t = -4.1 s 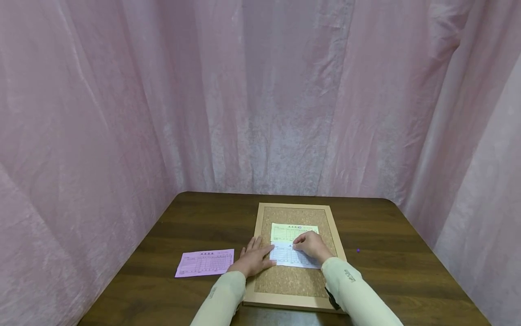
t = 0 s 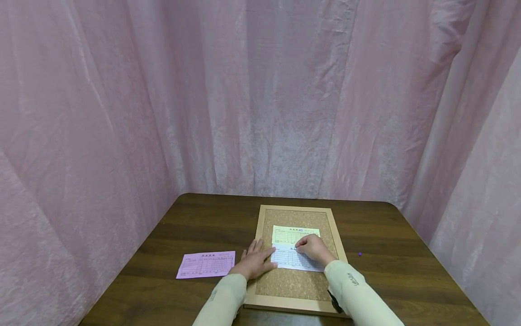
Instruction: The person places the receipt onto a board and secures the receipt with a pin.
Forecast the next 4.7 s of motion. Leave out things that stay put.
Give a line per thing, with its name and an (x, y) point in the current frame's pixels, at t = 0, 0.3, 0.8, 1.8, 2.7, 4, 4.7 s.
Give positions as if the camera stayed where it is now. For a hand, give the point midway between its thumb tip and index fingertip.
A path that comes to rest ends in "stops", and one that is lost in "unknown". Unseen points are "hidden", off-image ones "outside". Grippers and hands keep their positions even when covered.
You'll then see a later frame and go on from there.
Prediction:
right hand: (294, 248) (294, 248) (295, 248) (294, 249) (300, 249) (322, 252) (334, 258)

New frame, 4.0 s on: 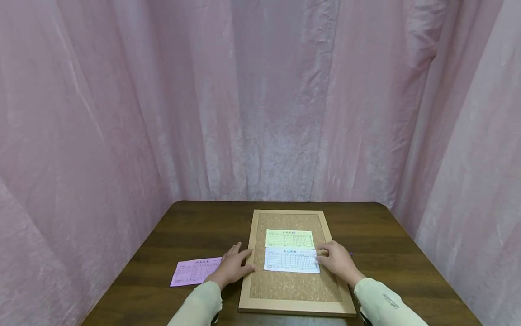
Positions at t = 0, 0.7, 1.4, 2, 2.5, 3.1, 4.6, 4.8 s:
left hand: (251, 257) (230, 253) (201, 249) (191, 249) (183, 252) (180, 259) (179, 267) (179, 267)
right hand: (314, 252) (326, 257) (331, 266) stops

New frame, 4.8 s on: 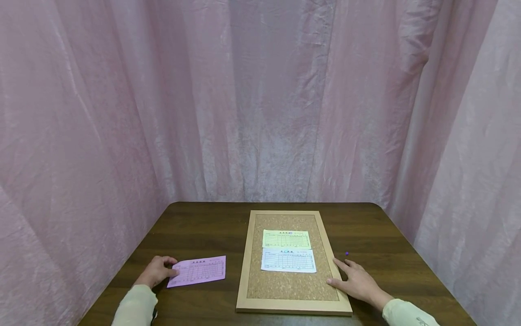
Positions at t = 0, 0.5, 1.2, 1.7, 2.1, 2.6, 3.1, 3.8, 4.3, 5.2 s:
pink receipt: (198, 271) (198, 271) (197, 267) (199, 263) (204, 257) (211, 248) (222, 242) (244, 242) (255, 248) (276, 262)
left hand: (176, 268) (176, 268) (174, 264) (176, 256) (181, 250) (188, 241) (199, 237) (220, 236) (230, 241) (250, 252)

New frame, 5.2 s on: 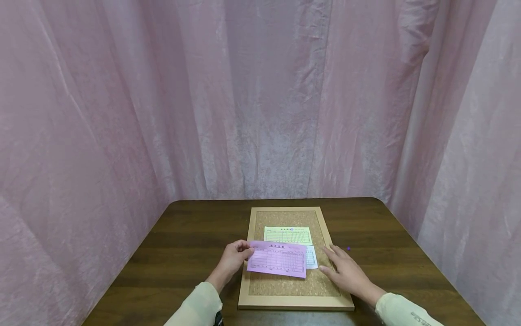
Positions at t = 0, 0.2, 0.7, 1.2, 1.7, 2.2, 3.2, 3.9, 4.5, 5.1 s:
pink receipt: (278, 259) (281, 262) (287, 270) (290, 276) (290, 280) stops
left hand: (251, 249) (254, 251) (261, 259) (263, 266) (261, 263) (264, 270) (264, 280) unknown
right hand: (318, 255) (315, 256) (307, 264) (308, 273) unknown

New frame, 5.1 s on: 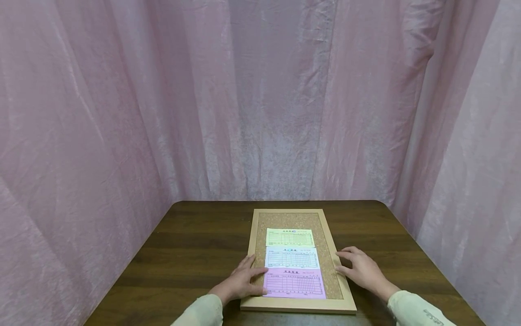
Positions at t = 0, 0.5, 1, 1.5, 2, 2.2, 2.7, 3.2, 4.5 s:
right hand: (332, 259) (339, 253) (346, 251) stops

